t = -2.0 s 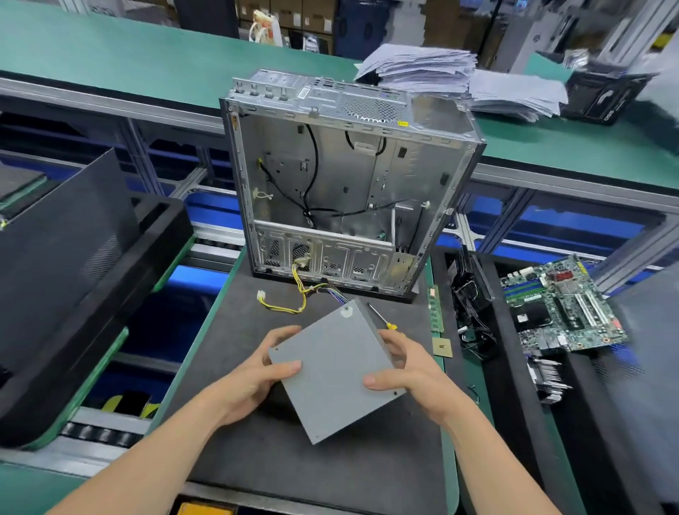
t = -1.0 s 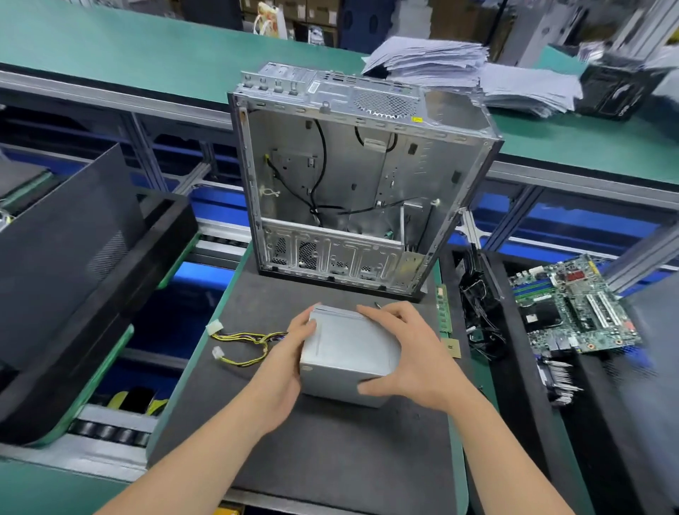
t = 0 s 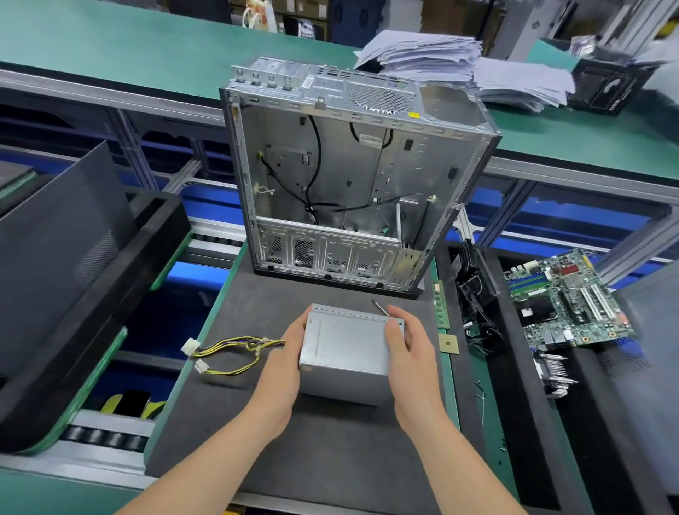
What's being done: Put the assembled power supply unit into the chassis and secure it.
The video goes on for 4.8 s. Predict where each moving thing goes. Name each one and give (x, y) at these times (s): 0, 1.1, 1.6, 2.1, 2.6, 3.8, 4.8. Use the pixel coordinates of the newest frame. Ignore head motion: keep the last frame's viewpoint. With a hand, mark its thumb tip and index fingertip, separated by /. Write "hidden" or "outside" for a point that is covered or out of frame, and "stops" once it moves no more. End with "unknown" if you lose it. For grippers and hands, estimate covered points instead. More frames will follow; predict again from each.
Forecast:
grey metal power supply unit: (347, 353) (352, 352) (352, 352) (353, 350) (336, 355) (359, 371) (352, 376)
left hand: (309, 314)/(324, 307) (328, 313)/(324, 307) (329, 307)/(324, 305) (302, 306)/(326, 312) (319, 316)/(327, 309) (390, 351)/(359, 318) (331, 319)/(341, 318)
right hand: (390, 321)/(385, 305) (385, 329)/(384, 307) (389, 322)/(384, 309) (403, 319)/(381, 311) (323, 378)/(326, 305) (378, 364)/(386, 310) (382, 330)/(387, 357)

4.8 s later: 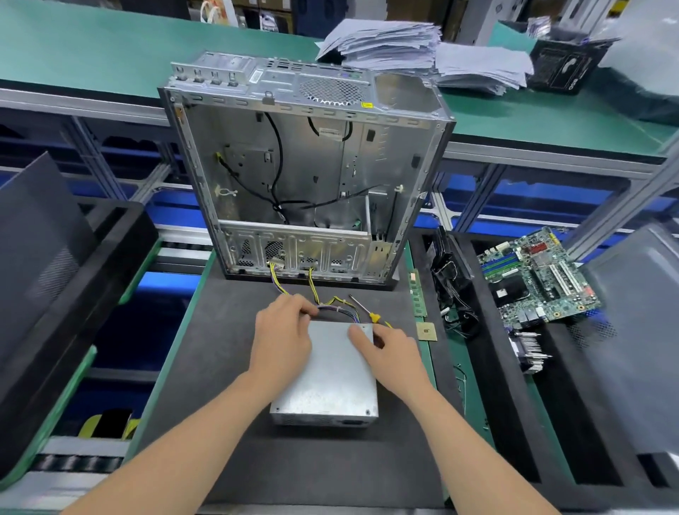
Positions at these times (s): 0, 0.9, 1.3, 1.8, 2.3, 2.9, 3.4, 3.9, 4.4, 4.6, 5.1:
yellow-handled screwdriver: (372, 316) (422, 326) (509, 332) (575, 340) (555, 341) (537, 349) (527, 352) (494, 380) (531, 346) (541, 345) (521, 341)
small black screw: hidden hidden hidden hidden hidden hidden hidden hidden hidden (453, 328) (423, 309)
left hand: (305, 319)/(314, 316) (359, 322)/(377, 313) (448, 340)/(459, 334) (440, 356)/(440, 349) (426, 350)/(431, 347) (424, 351)/(430, 347) (424, 349)/(431, 347) (424, 348)/(430, 347) (430, 345)/(438, 341) (446, 334)/(449, 329) (422, 313)/(422, 312)
right hand: (356, 324)/(363, 352) (413, 347)/(418, 335) (468, 350)/(467, 339) (512, 354)/(504, 348) (487, 348)/(486, 353) (479, 359)/(472, 361) (478, 365)/(469, 366) (455, 398)/(461, 400) (466, 352)/(484, 363) (459, 325)/(462, 339) (422, 310)/(426, 322)

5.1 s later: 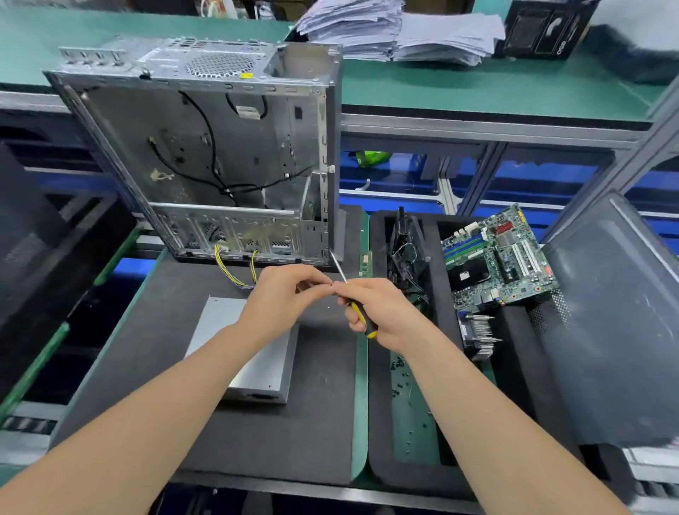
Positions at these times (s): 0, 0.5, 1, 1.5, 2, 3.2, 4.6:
yellow-handled screwdriver: (355, 308) (261, 288) (234, 284) (226, 278) (206, 246) (193, 262) (184, 263)
small black screw: (332, 286) (229, 269) (202, 267) (202, 278) (218, 288) (214, 298) hidden
left hand: (331, 290)/(332, 289) (221, 272)/(223, 268) (197, 272)/(196, 268) (201, 282)/(197, 279) (201, 290)/(212, 286) (201, 297)/(211, 295) (213, 299)/(210, 303)
right hand: (332, 287)/(334, 299) (261, 294)/(253, 284) (235, 291)/(223, 280) (226, 283)/(223, 274) (200, 235)/(209, 228) (188, 261)/(192, 255) (198, 267)/(181, 268)

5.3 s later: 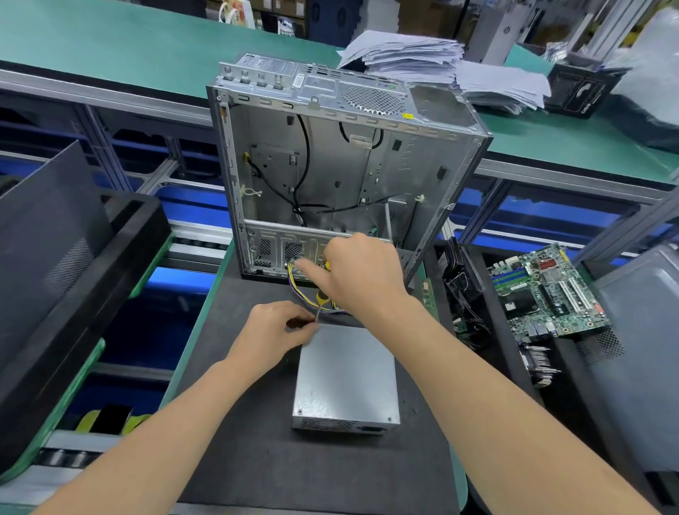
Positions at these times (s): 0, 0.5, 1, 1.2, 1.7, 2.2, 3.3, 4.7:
right hand: (301, 257)/(346, 273) (330, 297)/(317, 300) (302, 270)/(344, 273) (300, 252)/(355, 275) (322, 289)/(313, 288) (299, 256)/(356, 277) (298, 288)/(322, 286) (299, 288)/(316, 274)

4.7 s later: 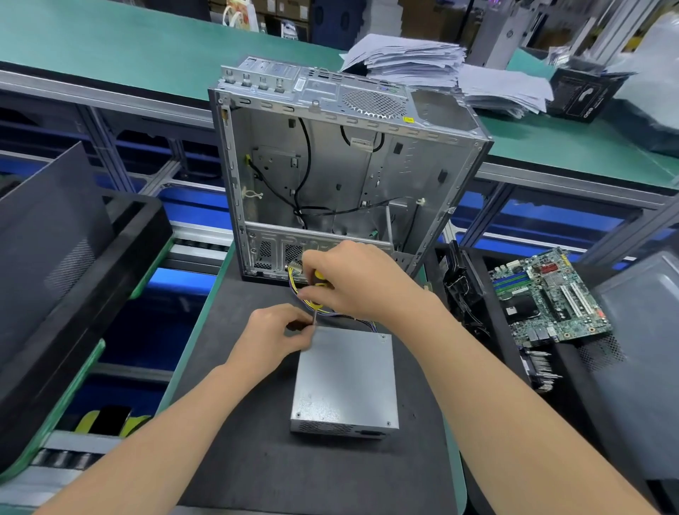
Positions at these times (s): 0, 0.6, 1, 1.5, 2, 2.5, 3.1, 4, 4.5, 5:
yellow-handled screwdriver: (317, 295) (322, 296) (318, 294) (323, 293) (354, 281) (437, 367) (476, 403) stops
left hand: (308, 334)/(310, 331) (314, 330)/(311, 329) (313, 331)/(310, 327) (314, 332)/(312, 327) (313, 297)/(316, 298) (397, 312)/(408, 308) (452, 347)/(460, 348) (447, 354)/(451, 356) stops
right hand: (299, 291)/(315, 277) (299, 289)/(321, 285) (308, 291)/(310, 282) (305, 270)/(327, 272) (368, 271)/(371, 274) (430, 389)/(437, 389) (513, 360)/(513, 371) (470, 381)/(462, 381) (473, 386)/(473, 384) (467, 389)/(463, 383)

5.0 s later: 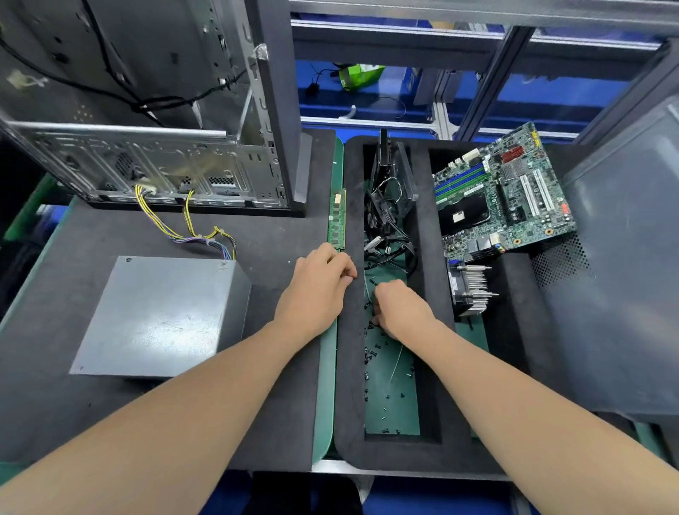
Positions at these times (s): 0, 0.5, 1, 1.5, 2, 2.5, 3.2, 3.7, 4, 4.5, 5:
yellow-handled screwdriver: (293, 344) (293, 344) (293, 344) (293, 344) (295, 316) (246, 243) (227, 252) (225, 251) (222, 250) (215, 239) (203, 231)
small black screw: hidden hidden (370, 286) (350, 252) (224, 240) (203, 225) (216, 232) (216, 234) (218, 237) (217, 233) (225, 248)
left hand: (344, 275)/(350, 277) (346, 277)/(351, 278) (353, 285)/(357, 278) (345, 256)/(349, 254) (220, 249)/(211, 249) (192, 227)/(200, 224) (202, 233)/(210, 232) (201, 235)/(209, 234) (203, 240)/(211, 240) (198, 233)/(210, 234) (215, 248)/(221, 249)
right hand: (388, 313)/(385, 307) (388, 314)/(384, 309) (378, 287)/(377, 294) (348, 257)/(345, 257) (282, 296)/(306, 287) (271, 254)/(263, 239) (266, 263)/(251, 244) (265, 260)/(252, 242) (267, 256)/(250, 239) (263, 242)/(246, 227) (254, 237)/(244, 218)

